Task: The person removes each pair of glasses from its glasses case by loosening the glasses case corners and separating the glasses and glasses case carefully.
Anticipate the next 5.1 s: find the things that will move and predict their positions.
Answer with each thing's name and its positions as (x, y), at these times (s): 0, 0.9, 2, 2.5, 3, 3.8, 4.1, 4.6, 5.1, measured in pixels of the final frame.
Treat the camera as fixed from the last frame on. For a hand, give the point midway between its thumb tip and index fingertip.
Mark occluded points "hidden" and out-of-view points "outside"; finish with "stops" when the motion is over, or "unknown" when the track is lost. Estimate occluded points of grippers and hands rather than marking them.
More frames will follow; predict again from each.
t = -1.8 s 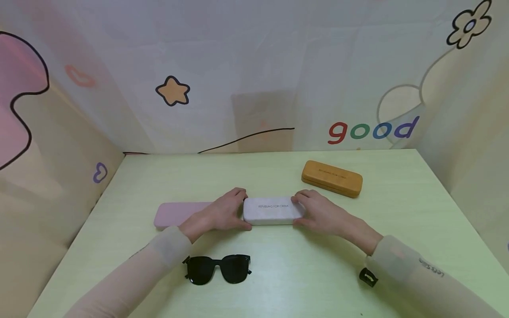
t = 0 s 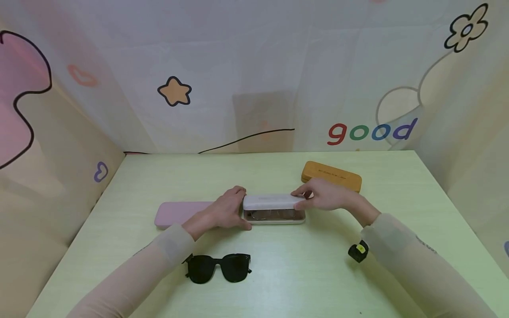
white glasses case: (274, 208) (274, 205) (270, 203) (266, 202) (264, 203) (264, 203) (264, 203) (266, 203) (270, 204)
clear-lens eyeglasses: (274, 215) (274, 215) (274, 215) (270, 209) (269, 209) (269, 209) (269, 208) (272, 212) (279, 228)
right hand: (293, 199) (293, 190) (275, 203) (273, 202) (274, 203) (272, 202) (274, 203) (278, 207) (283, 218)

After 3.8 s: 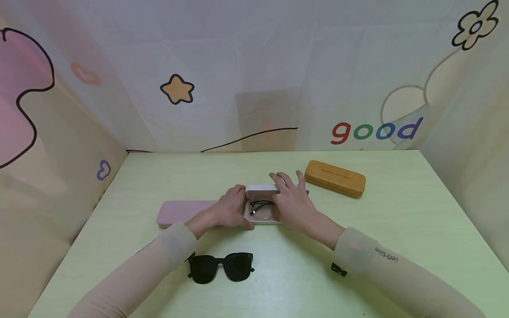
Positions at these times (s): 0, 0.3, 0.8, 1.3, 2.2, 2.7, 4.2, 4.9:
clear-lens eyeglasses: (271, 208) (271, 208) (275, 211) (282, 228) (284, 257) (285, 263) (290, 263) (290, 263)
right hand: (275, 202) (276, 203) (281, 207) (286, 218) (294, 248) (294, 252) (301, 182) (299, 184)

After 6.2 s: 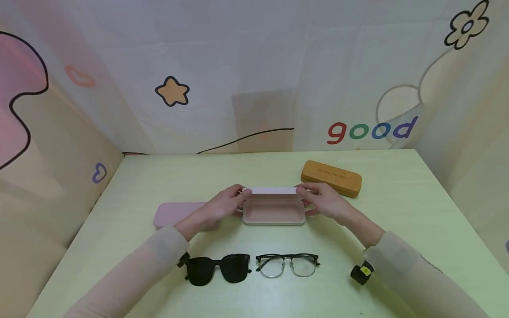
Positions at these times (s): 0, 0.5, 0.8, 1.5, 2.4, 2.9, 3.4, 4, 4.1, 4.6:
white glasses case: (274, 206) (273, 208) (273, 209) (273, 207) (272, 208) (262, 199) (245, 192) (218, 186) (213, 185) (197, 185)
left hand: (254, 192) (254, 194) (253, 196) (253, 204) (258, 204) (249, 196) (233, 186) (209, 181) (205, 181) (190, 182)
right hand: (296, 188) (295, 191) (296, 195) (296, 203) (293, 207) (282, 199) (267, 191) (241, 184) (237, 184) (222, 182)

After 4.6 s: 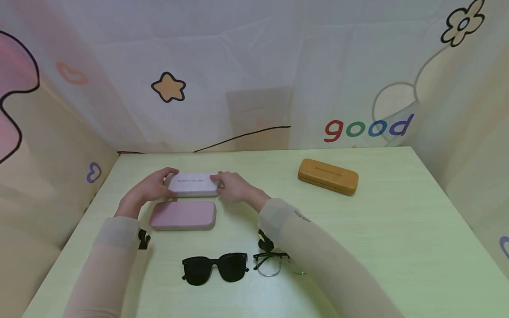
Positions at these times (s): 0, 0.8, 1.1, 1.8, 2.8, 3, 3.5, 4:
orange-brown glasses case: (328, 177) (328, 177) (328, 177) (328, 177) (325, 175) (324, 176) (311, 179) (291, 185)
left hand: (186, 181) (190, 180) (200, 174) (230, 179) (248, 190) (251, 192) (258, 189) (266, 183)
right hand: (219, 181) (230, 184) (241, 187) (290, 178) (328, 176) (328, 177) (316, 180) (297, 185)

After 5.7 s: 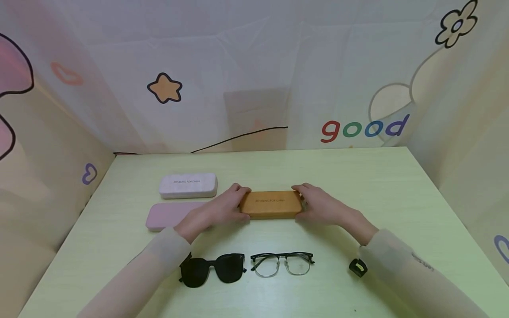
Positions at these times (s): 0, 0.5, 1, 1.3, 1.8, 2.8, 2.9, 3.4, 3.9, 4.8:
right hand: (294, 200) (293, 203) (292, 204) (291, 204) (291, 203) (291, 199) (291, 198) (292, 192) (291, 189) (281, 188)

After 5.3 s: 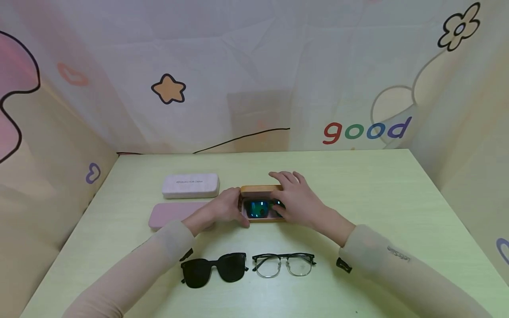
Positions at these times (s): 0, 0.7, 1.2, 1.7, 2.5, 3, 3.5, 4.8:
blue-green mirrored sunglasses: (269, 208) (265, 209) (266, 208) (265, 208) (268, 208) (281, 209) hidden (348, 250)
right hand: (274, 201) (271, 200) (273, 200) (273, 201) (275, 202) (289, 203) unknown

